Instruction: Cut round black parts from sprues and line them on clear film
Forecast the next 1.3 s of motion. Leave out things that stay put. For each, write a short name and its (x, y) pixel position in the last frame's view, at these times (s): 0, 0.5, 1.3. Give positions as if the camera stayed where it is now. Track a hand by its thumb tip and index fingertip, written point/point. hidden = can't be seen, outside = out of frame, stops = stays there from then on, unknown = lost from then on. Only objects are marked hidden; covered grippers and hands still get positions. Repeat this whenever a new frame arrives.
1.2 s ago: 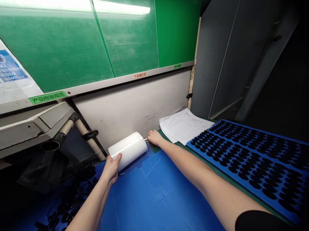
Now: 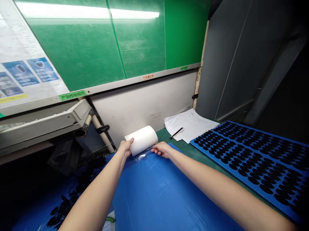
white roll of clear film: (141, 141) (136, 143) (123, 148)
blue plastic board: (162, 196) (168, 202) (187, 230)
right hand: (151, 146)/(151, 147) (139, 151)/(139, 153) outside/(134, 213)

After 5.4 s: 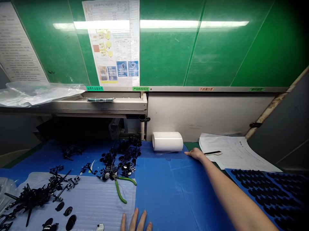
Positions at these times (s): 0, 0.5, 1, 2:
blue plastic board: (186, 199) (186, 199) (191, 227) (179, 198)
right hand: (188, 150)/(190, 152) (194, 150)/(195, 150) (210, 180)/(211, 178) (176, 150)/(176, 151)

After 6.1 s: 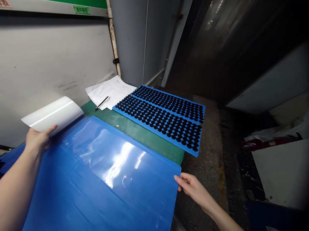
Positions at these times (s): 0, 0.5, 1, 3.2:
left hand: (61, 125)/(50, 124) (56, 124)/(49, 121) (50, 129)/(49, 130) unknown

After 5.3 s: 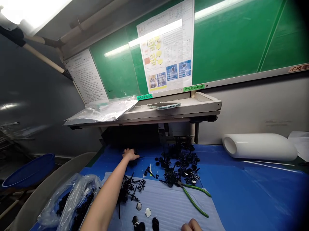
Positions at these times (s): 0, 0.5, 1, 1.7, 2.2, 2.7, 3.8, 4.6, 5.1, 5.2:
black plastic sprue bunch: (131, 158) (147, 173) (141, 172) (141, 172) hidden hidden hidden hidden hidden hidden
left hand: (136, 154)/(134, 151) (144, 173)/(144, 167) (126, 151)/(124, 148) (153, 210)/(152, 196) unknown

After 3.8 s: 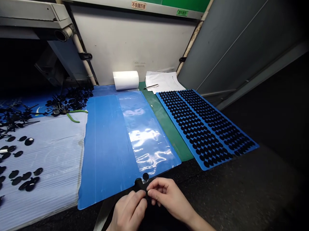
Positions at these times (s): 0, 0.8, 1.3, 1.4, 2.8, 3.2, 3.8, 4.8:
round black part: hidden (138, 202) (142, 199) (142, 199) (158, 170) stops
left hand: (145, 207)/(150, 201) (143, 195)/(144, 194) (131, 180)/(142, 175) (128, 178)/(141, 172) unknown
right hand: (148, 191)/(147, 192) (151, 169)/(149, 172) (153, 172)/(147, 170) (150, 183)/(144, 184) (157, 168)/(155, 168) (157, 168)/(155, 168) (165, 171)/(161, 166) (162, 195)/(152, 192)

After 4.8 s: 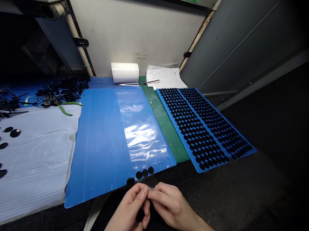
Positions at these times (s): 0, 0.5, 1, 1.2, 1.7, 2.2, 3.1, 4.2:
round black part: (150, 190) (158, 167) stops
round black part: hidden (143, 196) (141, 202) (140, 199) (146, 198) (153, 198) (164, 185) (164, 166)
left hand: (148, 186)/(150, 195) (150, 193)/(150, 190) (152, 198)/(154, 198) (151, 194)/(153, 190) (150, 187)/(152, 185) (154, 190)/(158, 191) (161, 191)/(159, 198) (158, 190)/(160, 189)
right hand: (153, 199)/(144, 195) (160, 166)/(156, 164) (157, 165)/(154, 165) (157, 165)/(154, 165) (159, 166)/(156, 161) (156, 199)/(150, 195) (167, 183)/(162, 182) (166, 166)/(162, 162)

